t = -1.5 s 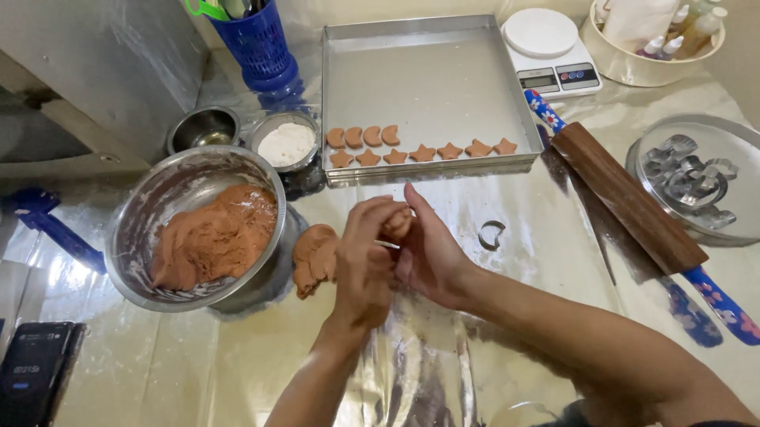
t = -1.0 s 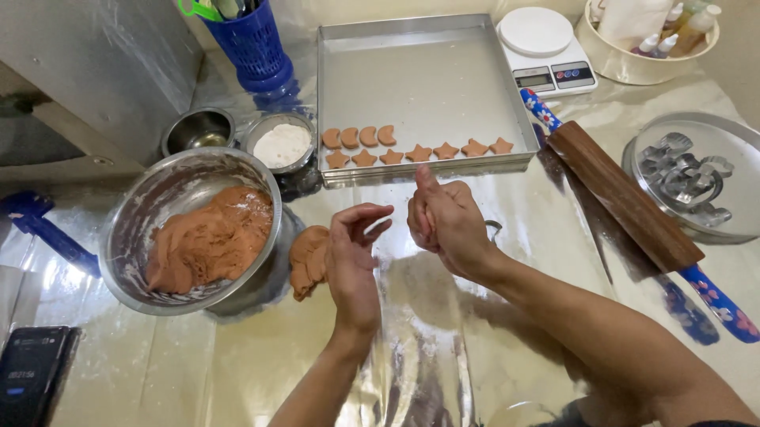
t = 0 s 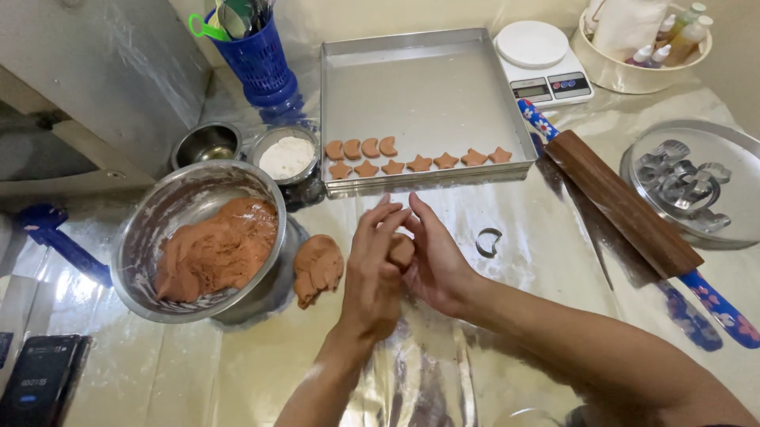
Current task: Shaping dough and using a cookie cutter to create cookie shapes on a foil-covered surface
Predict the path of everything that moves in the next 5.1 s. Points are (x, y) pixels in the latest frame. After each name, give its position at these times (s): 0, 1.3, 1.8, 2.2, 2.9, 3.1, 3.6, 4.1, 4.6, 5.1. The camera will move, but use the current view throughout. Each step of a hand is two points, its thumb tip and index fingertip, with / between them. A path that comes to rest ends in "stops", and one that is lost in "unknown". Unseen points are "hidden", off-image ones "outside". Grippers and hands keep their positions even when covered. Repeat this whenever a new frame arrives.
small round piece of brown dough: (401, 249) (397, 246) (386, 266) (379, 280) (427, 276) (433, 280) (431, 283) stops
left hand: (387, 272)/(411, 210) (374, 272)/(412, 230) (349, 232)/(402, 216) (350, 216)/(387, 253) (412, 243)/(426, 241) (432, 259)/(430, 251) (492, 245)/(468, 202) (496, 250)/(480, 197) (350, 199)/(341, 174) (419, 189)/(420, 176)
right hand: (411, 197)/(379, 219) (411, 209)/(382, 232) (420, 177)/(429, 248) (391, 234)/(376, 241) (415, 177)/(426, 211) (414, 168)/(434, 209) (439, 142)/(429, 171) (449, 146)/(435, 158) (390, 221)/(387, 188) (375, 265)/(368, 220)

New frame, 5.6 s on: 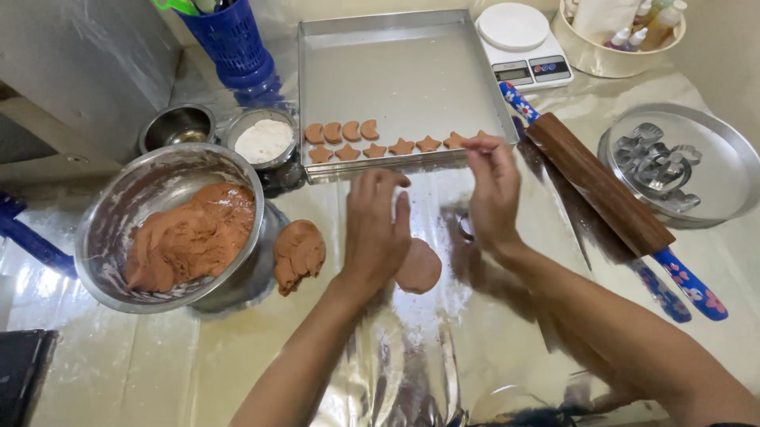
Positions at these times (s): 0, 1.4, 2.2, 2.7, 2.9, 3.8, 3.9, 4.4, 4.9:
small round piece of brown dough: (417, 266) hidden (420, 273) (422, 281) stops
left hand: (404, 197)/(410, 186) (478, 228)/(463, 175) (460, 189)/(435, 143) (462, 188)/(438, 144) (463, 191)/(440, 143) (469, 196)/(445, 149) (471, 206)/(449, 155) (475, 218)/(447, 168) (462, 224)/(439, 171)
right hand: (473, 154)/(460, 145) (524, 107)/(511, 99) (566, 90)/(546, 76) (575, 83)/(555, 68) (568, 86)/(551, 70) (567, 87)/(552, 68) (565, 92)/(553, 71) (575, 86)/(558, 67) (561, 92)/(547, 72)

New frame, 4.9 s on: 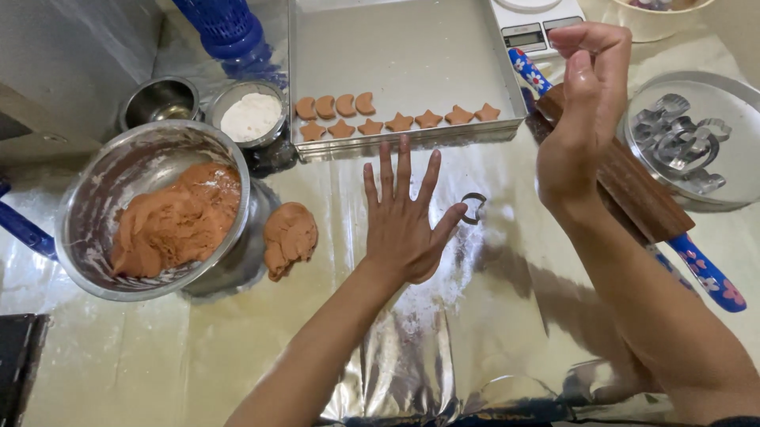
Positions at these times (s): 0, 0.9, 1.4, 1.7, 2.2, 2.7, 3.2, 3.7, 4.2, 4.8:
small round piece of brown dough: (420, 270) (396, 248) (394, 247) (423, 270) (420, 266) (416, 256) (423, 268) (395, 246) (415, 253) (419, 270)
left hand: (463, 207)/(439, 150) (481, 204)/(468, 147) (496, 201)/(458, 138) (479, 165)/(453, 112) (469, 169)/(450, 117) (445, 176)/(429, 127) (462, 217)/(442, 158) (487, 216)/(475, 160) (400, 164)/(397, 133) (459, 207)/(442, 153)
right hand: (577, 58)/(562, 33) (601, 52)/(576, 25) (586, 59)/(567, 32) (591, 61)/(567, 32) (597, 60)/(577, 30) (604, 64)/(589, 30) (578, 69)/(562, 42) (574, 70)/(556, 39) (484, 196)/(477, 176) (489, 226)/(478, 194)

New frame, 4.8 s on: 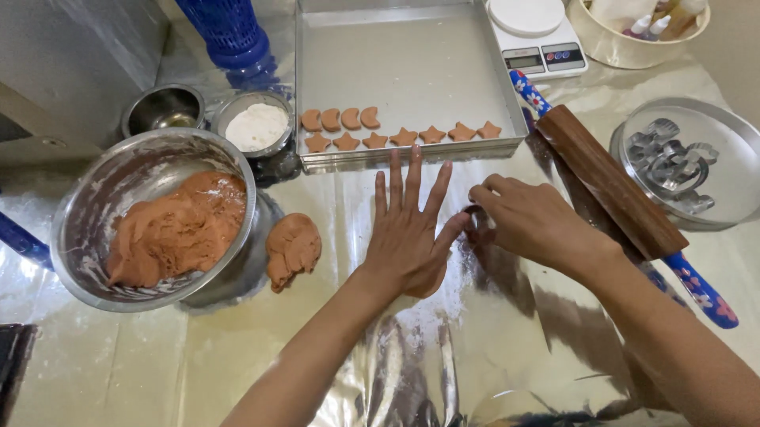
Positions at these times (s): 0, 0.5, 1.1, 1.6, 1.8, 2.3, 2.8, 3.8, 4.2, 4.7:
small round piece of brown dough: (424, 278) (413, 266) stops
crescent metal cookie cutter: (474, 218) (461, 217) (402, 248) (402, 249) (402, 249) (402, 249) (402, 248) (399, 247) (402, 252) (403, 253)
left hand: (466, 216)/(450, 162) (396, 189)/(390, 149) (384, 219)/(387, 208) (385, 222)/(387, 211) (382, 221)/(387, 211) (390, 256)/(388, 247) (396, 262)/(393, 255) (394, 257)/(389, 254) (383, 241)/(382, 245) (385, 245)/(382, 249)
right hand: (492, 236)/(481, 204) (490, 222)/(475, 210) (423, 261)/(415, 242) (425, 265)/(413, 242) (421, 267)/(413, 238) (427, 258)/(419, 244) (423, 256)/(418, 252) (435, 254)/(412, 245) (417, 264)/(419, 248) (421, 265)/(414, 247)

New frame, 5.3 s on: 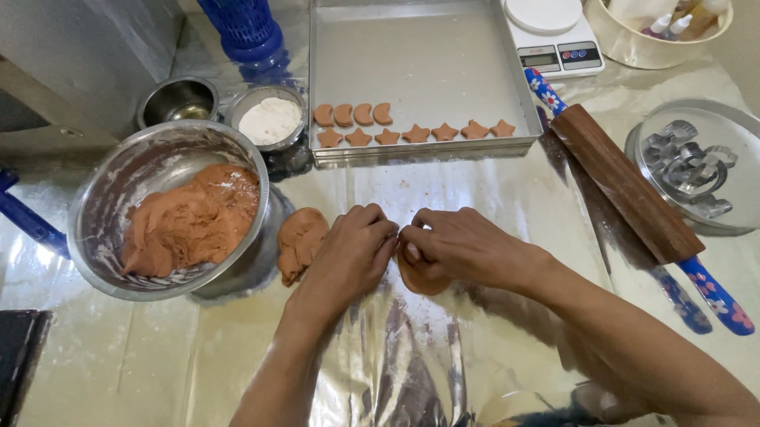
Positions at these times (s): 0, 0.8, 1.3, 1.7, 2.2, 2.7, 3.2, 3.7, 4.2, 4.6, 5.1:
crescent metal cookie cutter: (412, 253) (412, 251) (412, 253) (439, 243) (436, 251) stops
left hand: (395, 240)/(391, 247) (391, 239)/(390, 248) (390, 239)/(390, 246) (394, 240)/(396, 244) (394, 241)/(395, 245) (394, 242)/(396, 247) (395, 241)/(395, 247) (400, 245)/(398, 248) (400, 243)/(404, 240) stops
right hand: (423, 261)/(416, 244) (431, 271)/(419, 245) (430, 261)/(417, 240) (453, 250)/(446, 237) (456, 259)/(442, 244) (455, 260)/(437, 243) (454, 265)/(439, 244) (453, 260)/(444, 258) (468, 249)/(456, 264) (462, 245)/(460, 263) (465, 242)/(459, 262)

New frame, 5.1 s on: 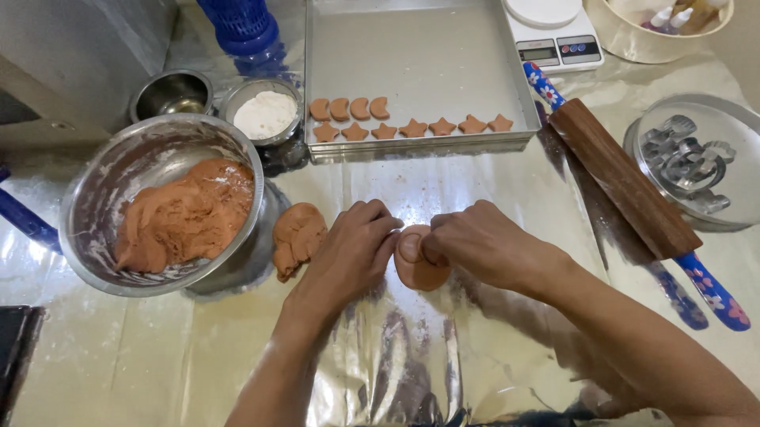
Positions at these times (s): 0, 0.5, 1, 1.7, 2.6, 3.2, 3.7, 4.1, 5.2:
left hand: (398, 239)/(400, 235) (393, 235)/(394, 240) (393, 237)/(393, 243) (393, 238)/(392, 240) (394, 238)/(393, 243) (396, 240)/(394, 243) (413, 271)/(410, 236) (415, 289)/(412, 237) (416, 290)/(412, 237)
right hand: (463, 239)/(457, 259) (462, 244)/(452, 255) (453, 258)/(445, 253) (454, 258)/(445, 248) (447, 265)/(445, 247) (450, 260)/(450, 253) (444, 268)/(445, 249) (448, 267)/(445, 250) (451, 265)/(444, 252)

